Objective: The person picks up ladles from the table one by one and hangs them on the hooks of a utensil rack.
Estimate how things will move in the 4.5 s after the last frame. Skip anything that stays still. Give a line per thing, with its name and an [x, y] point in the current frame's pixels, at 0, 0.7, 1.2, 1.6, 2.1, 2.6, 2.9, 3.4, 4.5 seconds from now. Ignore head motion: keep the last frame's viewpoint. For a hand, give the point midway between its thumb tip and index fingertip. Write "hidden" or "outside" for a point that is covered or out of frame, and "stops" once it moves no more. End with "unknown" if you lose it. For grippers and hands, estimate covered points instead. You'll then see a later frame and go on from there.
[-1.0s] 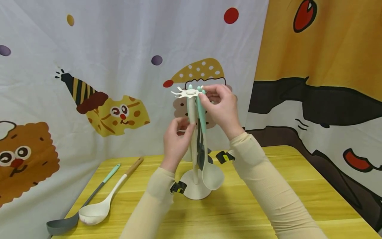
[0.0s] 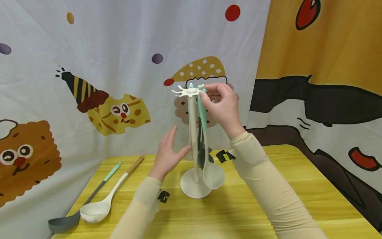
white ladle with wooden handle: [116, 187] [116, 187] [116, 187] [116, 187] [116, 187] [116, 187] [116, 187] [121, 185] [125, 183]
left hand: [184, 135] [174, 149] [163, 152] [157, 153] [149, 158] [141, 162] [139, 167] [133, 174] [128, 176]

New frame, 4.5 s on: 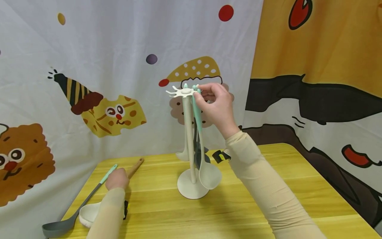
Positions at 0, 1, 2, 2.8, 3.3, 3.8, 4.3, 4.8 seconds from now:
white ladle with wooden handle: [116, 185] [127, 179] [141, 164] [147, 158] [150, 154] [153, 148] [155, 142] [154, 135]
left hand: [124, 178] [136, 174] [149, 157] [153, 153] [155, 148] [157, 143] [158, 137] [158, 130]

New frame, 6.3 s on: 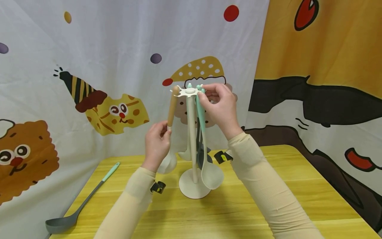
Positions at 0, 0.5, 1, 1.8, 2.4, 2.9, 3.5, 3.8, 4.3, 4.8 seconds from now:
left hand: [171, 127] [173, 128] [173, 127] [173, 129] [167, 134] unknown

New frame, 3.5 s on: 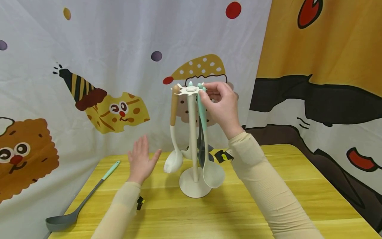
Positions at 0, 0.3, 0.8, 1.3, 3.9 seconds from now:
left hand: [153, 143] [148, 146] [141, 150] [133, 154] [95, 189]

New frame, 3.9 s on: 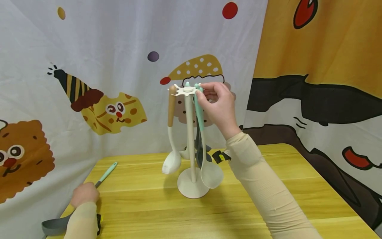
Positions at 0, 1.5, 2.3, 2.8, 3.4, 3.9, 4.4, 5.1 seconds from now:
dark gray ladle with mint handle: [87, 195] [98, 189] [111, 176] [119, 170] [127, 162] [131, 155] [135, 149] [145, 148]
left hand: [91, 191] [104, 184] [116, 174] [123, 169] [129, 162] [133, 156] [136, 151] [146, 152]

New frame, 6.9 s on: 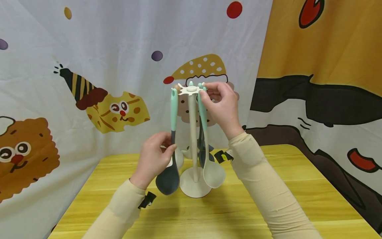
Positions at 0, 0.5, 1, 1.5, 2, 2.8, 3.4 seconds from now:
dark gray ladle with mint handle: [173, 140] [177, 140] [180, 141] [181, 141] stops
left hand: [176, 145] [179, 144] [183, 146] [184, 146] [183, 155] [171, 167] [165, 164]

